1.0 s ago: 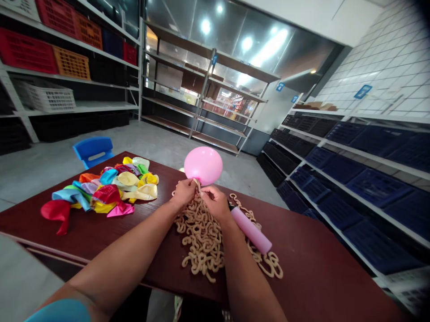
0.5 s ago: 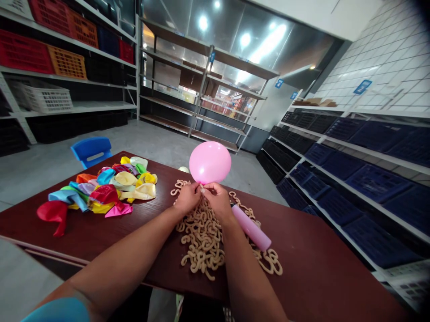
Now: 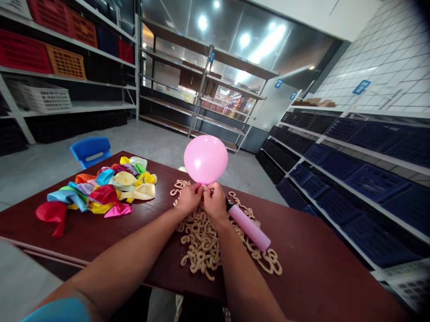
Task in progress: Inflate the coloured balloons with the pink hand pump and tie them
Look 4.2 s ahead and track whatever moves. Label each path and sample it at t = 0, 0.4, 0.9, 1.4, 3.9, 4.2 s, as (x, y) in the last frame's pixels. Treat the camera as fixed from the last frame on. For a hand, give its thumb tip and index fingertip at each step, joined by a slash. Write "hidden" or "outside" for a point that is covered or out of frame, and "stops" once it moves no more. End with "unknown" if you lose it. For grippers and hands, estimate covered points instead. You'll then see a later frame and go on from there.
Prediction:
pink balloon: (206, 159) (206, 159) (206, 161) (202, 164) (209, 144) (211, 151)
tan string piece: (204, 188) (205, 189) (204, 189) (202, 189) (211, 181) (208, 180)
left hand: (202, 188)/(204, 192) (205, 187)/(206, 193) (201, 187)/(203, 192) (202, 188)/(202, 195) (213, 170)/(211, 174) (208, 174)/(207, 175)
right hand: (208, 188)/(208, 189) (209, 187)/(211, 188) (209, 186)/(208, 186) (205, 188)/(204, 189) (213, 188)/(212, 182) (212, 188)/(211, 181)

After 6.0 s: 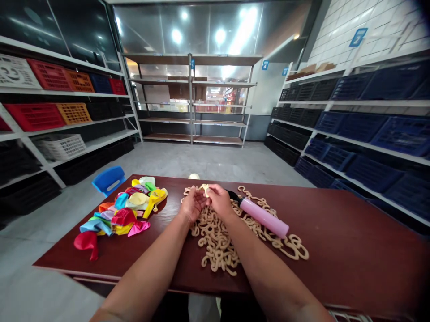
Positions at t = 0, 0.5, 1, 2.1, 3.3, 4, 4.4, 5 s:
pale yellow balloon: (205, 190) (199, 191) (191, 186) (170, 195) (166, 197) (164, 198) (157, 186) (156, 177)
pink hand pump: (261, 216) (261, 216) (261, 216) (234, 214) (205, 202) (214, 199) (223, 196) (213, 199)
left hand: (195, 186)/(202, 191) (188, 186)/(205, 200) (183, 185)/(203, 194) (182, 184)/(182, 182) (181, 183)/(180, 184) (173, 179)/(179, 192) (170, 172)/(173, 181) (180, 174)/(181, 187)
right hand: (207, 189)/(206, 187) (204, 192)/(203, 179) (197, 180)/(198, 172) (244, 223)/(243, 206) (214, 212)/(215, 194) (223, 206)/(225, 189) (235, 203)/(236, 195) (222, 207)/(227, 200)

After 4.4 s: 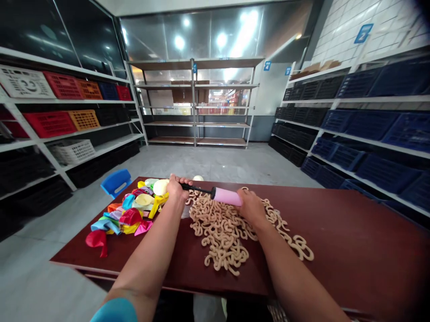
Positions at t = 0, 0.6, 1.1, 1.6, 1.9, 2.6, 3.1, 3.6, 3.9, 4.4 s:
pale yellow balloon: (161, 187) (161, 178) (142, 182) (159, 178) (138, 181) (157, 177) (143, 178) (147, 173) (135, 177) (153, 174)
pink hand pump: (225, 196) (215, 198) (229, 194) (216, 198) (229, 194) (218, 197) (226, 197) (220, 195) (227, 195) (217, 196)
left hand: (174, 173)/(177, 182) (183, 175)/(184, 188) (164, 173)/(165, 183) (182, 173)/(183, 187) (165, 172)/(166, 184) (182, 174)/(184, 187) (171, 172)/(173, 184) (176, 171)/(179, 185) (164, 171)/(168, 183) (180, 173)/(183, 186)
right hand: (238, 203)/(238, 196) (225, 207)/(229, 201) (242, 200)/(242, 193) (227, 206)/(228, 199) (240, 199)/(240, 193) (229, 204)/(229, 197) (237, 203)/(237, 196) (230, 203)/(230, 194) (239, 201)/(238, 194) (228, 204)/(228, 195)

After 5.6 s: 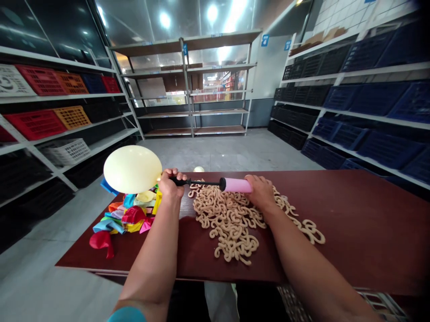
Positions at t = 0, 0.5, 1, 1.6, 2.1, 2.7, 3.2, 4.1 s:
pale yellow balloon: (132, 169) (152, 163) (129, 169) (147, 162) (144, 166) (129, 166) (149, 167) (148, 170)
pink hand pump: (235, 185) (222, 191) (236, 186) (227, 189) (230, 189) (232, 187) (228, 189) (229, 188)
left hand: (174, 172)/(171, 173) (190, 174)/(186, 177) (174, 172)/(170, 175) (189, 174)/(185, 177) (185, 174)/(182, 178) (176, 172)/(173, 175) (192, 175)/(188, 179) (190, 175)/(187, 179)
right hand: (247, 189)/(245, 181) (233, 196)/(233, 188) (248, 189)/(247, 182) (238, 191)/(238, 185) stops

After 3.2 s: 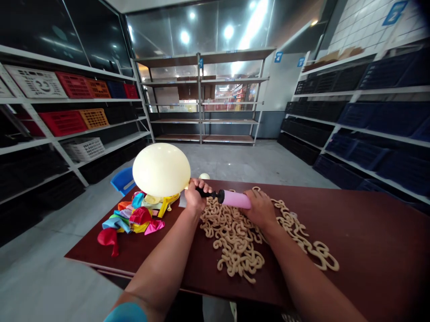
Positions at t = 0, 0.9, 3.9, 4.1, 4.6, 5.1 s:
pale yellow balloon: (161, 170) (160, 173) (260, 163) (234, 155) (198, 152) (230, 156)
pink hand pump: (234, 199) (236, 198) (286, 227) stops
left hand: (200, 182)/(196, 185) (198, 181)/(195, 185) (237, 198)/(233, 203) (215, 179)/(216, 183) (208, 177)/(210, 180) (227, 187)/(228, 192)
right hand: (246, 203)/(246, 196) (248, 203)/(248, 195) (236, 204)/(234, 196) (237, 202)/(235, 199) (239, 200)/(237, 199) (245, 197)/(246, 199)

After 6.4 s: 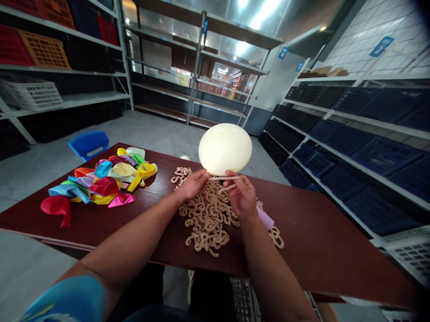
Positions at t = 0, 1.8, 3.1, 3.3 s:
pale yellow balloon: (225, 149) (230, 146) (210, 155) (213, 155)
tan string piece: (224, 180) (208, 179) (210, 178) (212, 177)
right hand: (238, 180)/(236, 182) (210, 176)/(207, 177) (210, 179)/(212, 182) (213, 178)/(215, 180)

